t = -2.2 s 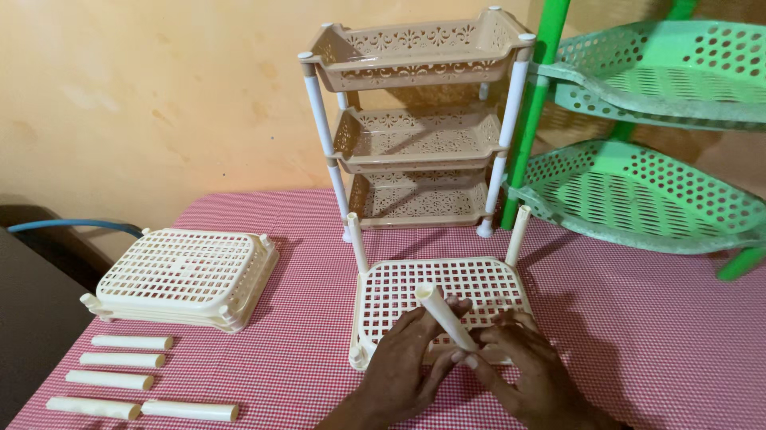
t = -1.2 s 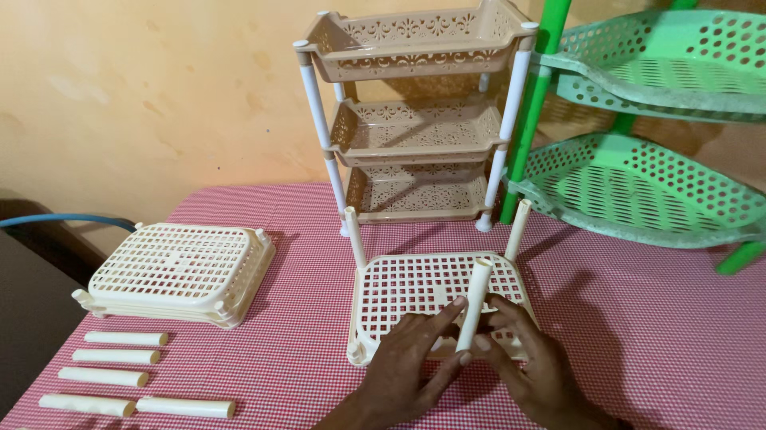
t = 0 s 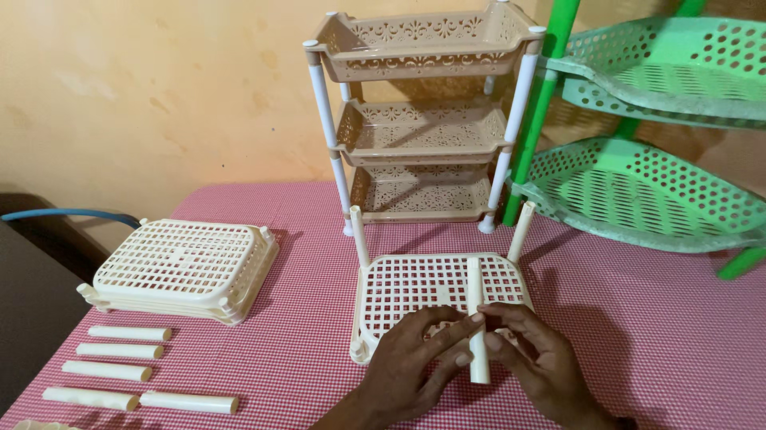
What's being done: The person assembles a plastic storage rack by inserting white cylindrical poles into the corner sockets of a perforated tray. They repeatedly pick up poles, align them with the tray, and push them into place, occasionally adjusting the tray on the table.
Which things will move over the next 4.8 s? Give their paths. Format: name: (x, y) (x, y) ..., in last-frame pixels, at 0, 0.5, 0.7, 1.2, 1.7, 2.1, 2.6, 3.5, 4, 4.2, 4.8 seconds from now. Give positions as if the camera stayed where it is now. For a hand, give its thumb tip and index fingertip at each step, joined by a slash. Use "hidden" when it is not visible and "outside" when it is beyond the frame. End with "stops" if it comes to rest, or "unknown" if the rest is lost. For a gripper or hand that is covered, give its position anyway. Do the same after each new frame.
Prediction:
white plastic pole: (476, 320) (472, 316) (473, 315) (494, 315) (463, 309) (459, 308) (452, 312) (470, 314) (482, 316) (473, 328) (471, 376)
left hand: (468, 358)/(478, 320) (473, 366)/(463, 301) (472, 366)/(465, 302) (461, 353)/(467, 318) (429, 318)/(417, 291) (422, 316)/(408, 292) (416, 316)/(404, 291) (435, 342)/(434, 327) (448, 343)/(438, 325) (447, 336)/(436, 318) outside/(484, 391)
right hand: (496, 339)/(483, 317) (484, 343)/(483, 309) (483, 344)/(486, 303) (503, 329)/(520, 280) (508, 324)/(509, 306) (503, 326)/(505, 307) (492, 336)/(497, 320) (505, 318)/(502, 297) (524, 318)/(537, 285) (513, 346)/(522, 313) (462, 353)/(473, 290)

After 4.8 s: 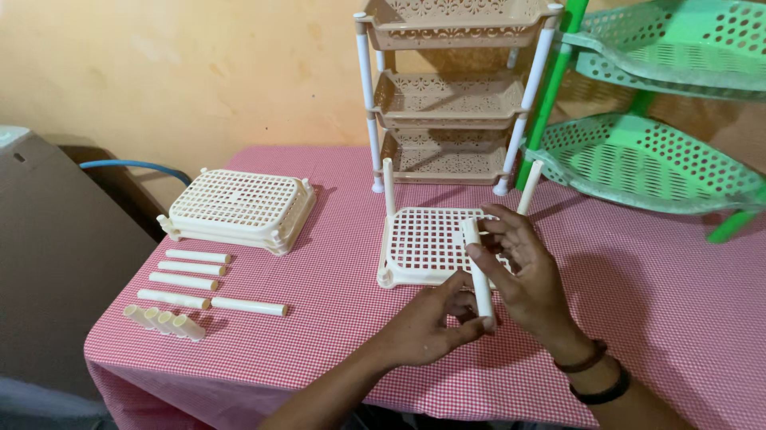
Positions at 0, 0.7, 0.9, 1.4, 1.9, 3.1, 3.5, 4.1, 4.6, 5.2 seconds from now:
white plastic pole: (479, 272) (452, 271) (418, 273) (276, 279) (246, 273) (195, 250) (219, 254) (243, 284) (242, 286) (249, 294)
left hand: (489, 323)/(488, 290) (412, 275)/(413, 255) (377, 275)/(381, 252) (239, 279)/(239, 252) (214, 279)/(213, 260) (218, 266)/(178, 237) (197, 264)/(181, 242) (216, 281)/(224, 278) (215, 283)/(224, 282) (222, 260)/(206, 223)
right hand: (472, 251)/(484, 207) (492, 289)/(488, 271) (457, 298)/(454, 281) (315, 300)/(314, 283) (286, 291)/(285, 277) (232, 283)/(221, 259) (251, 278)/(244, 258) (263, 295)/(262, 282) (260, 292)/(258, 283) (259, 269)/(255, 224)

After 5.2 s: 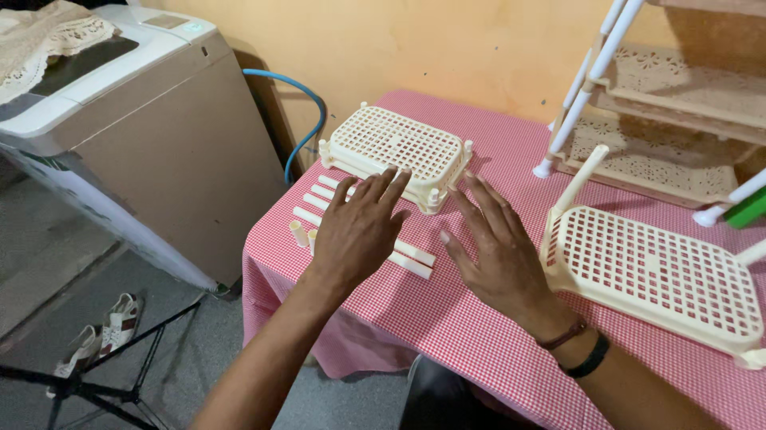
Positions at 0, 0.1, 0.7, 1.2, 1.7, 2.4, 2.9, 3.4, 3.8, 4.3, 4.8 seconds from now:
white perforated tray: (651, 269) (651, 269) (651, 269) (658, 282) (647, 277) (660, 300) (664, 312) (671, 315) (660, 308) (674, 317) (682, 320)
white plastic pole: (753, 253) (753, 253) (753, 253) (753, 253) outside outside outside outside outside (733, 421) (690, 410)
left hand: (406, 216)/(404, 173) (422, 217)/(415, 164) (608, 274)/(613, 217) (651, 317)/(633, 244) (624, 333)/(583, 246) (611, 324)/(611, 274) (623, 310)/(624, 275) outside/(680, 358) (665, 412)/(664, 350) (610, 365)/(637, 332) (649, 408)/(614, 329)
right hand: (443, 239)/(455, 190) (455, 240)/(474, 187) (663, 289)/(723, 236) (724, 333)/outside (712, 346)/(748, 288) (714, 405)/outside outside/(745, 401) outside (750, 357)/(728, 319) (731, 402)/(746, 346) (758, 382)/outside

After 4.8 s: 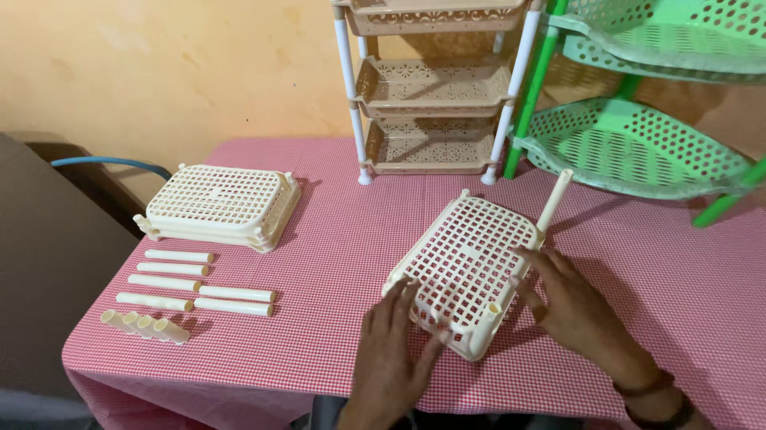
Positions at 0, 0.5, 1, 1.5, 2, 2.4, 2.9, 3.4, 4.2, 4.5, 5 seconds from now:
white perforated tray: (469, 260) (466, 255) (471, 248) (468, 243) (465, 248) (462, 249) (464, 250) (464, 248) (459, 236) stops
white plastic pole: (485, 330) (465, 319) (401, 273) (385, 251) (384, 261) (379, 265) (384, 254) (392, 248) (483, 246) (453, 224) (456, 236)
left hand: (446, 343)/(411, 290) (471, 349)/(452, 304) (413, 303)/(402, 280) (398, 283)/(390, 262) (400, 316)/(401, 245) (396, 307)/(393, 253) (396, 307)/(388, 252) (396, 303)/(389, 253) (432, 279)/(430, 265) (409, 240)/(406, 226) (410, 249)/(408, 236)
right hand: (515, 288)/(515, 251) (504, 259)/(510, 232) (504, 303)/(522, 255) (490, 322)/(515, 268) (408, 292)/(402, 256) (382, 285)/(384, 276) (383, 281)/(391, 270) (385, 271)/(388, 259) (458, 269)/(452, 253) (492, 249)/(488, 230) (504, 248)/(500, 233)

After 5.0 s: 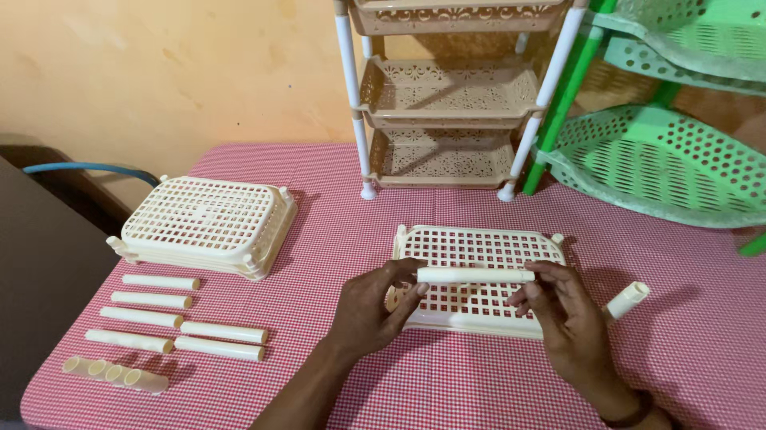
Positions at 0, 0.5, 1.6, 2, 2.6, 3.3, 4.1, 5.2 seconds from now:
white plastic pole: (475, 275) (480, 278) (472, 273) (474, 275) (478, 278) (479, 277) (454, 289) (474, 296)
left hand: (423, 287)/(419, 271) (419, 284)/(421, 270) (416, 280)/(417, 261) (418, 283)/(416, 260) (418, 285)/(417, 270) (419, 287)/(419, 272) (440, 293)/(423, 245) (468, 329)/(465, 271)
right hand: (530, 290)/(524, 269) (536, 294)/(533, 271) (536, 294)/(529, 271) (534, 297)/(528, 276) (539, 295)/(532, 272) (537, 292)/(532, 273) (480, 342)/(480, 321) (473, 350)/(486, 280)

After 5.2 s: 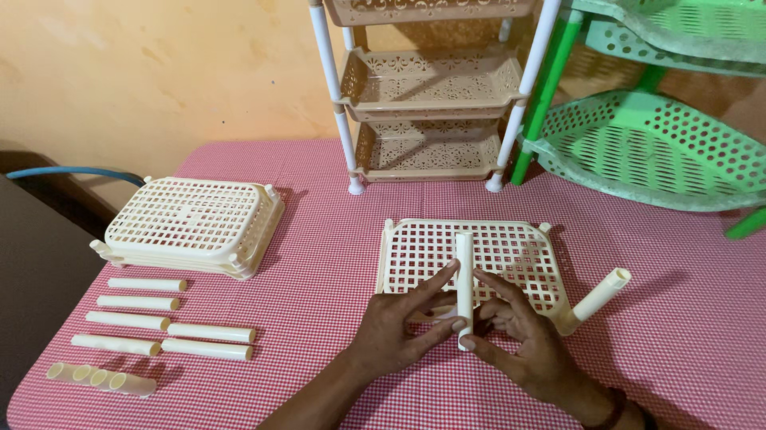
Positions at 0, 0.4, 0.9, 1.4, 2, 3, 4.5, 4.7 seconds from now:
white plastic pole: (464, 290) (471, 301) (485, 308) (488, 308) (474, 294) (468, 266) (449, 280) (457, 279)
left hand: (460, 323)/(455, 265) (465, 339)/(464, 277) (470, 345)/(474, 302) (471, 349)/(475, 303) (451, 320)/(453, 297) (416, 277)/(418, 260) (451, 300)/(409, 230) (454, 308)/(438, 243)
right hand: (466, 344)/(477, 273) (484, 319)/(485, 278) (501, 306)/(486, 288) (508, 301)/(488, 288) (516, 290)/(518, 260) (525, 281)/(517, 257) (479, 329)/(464, 306) (476, 333)/(459, 297)

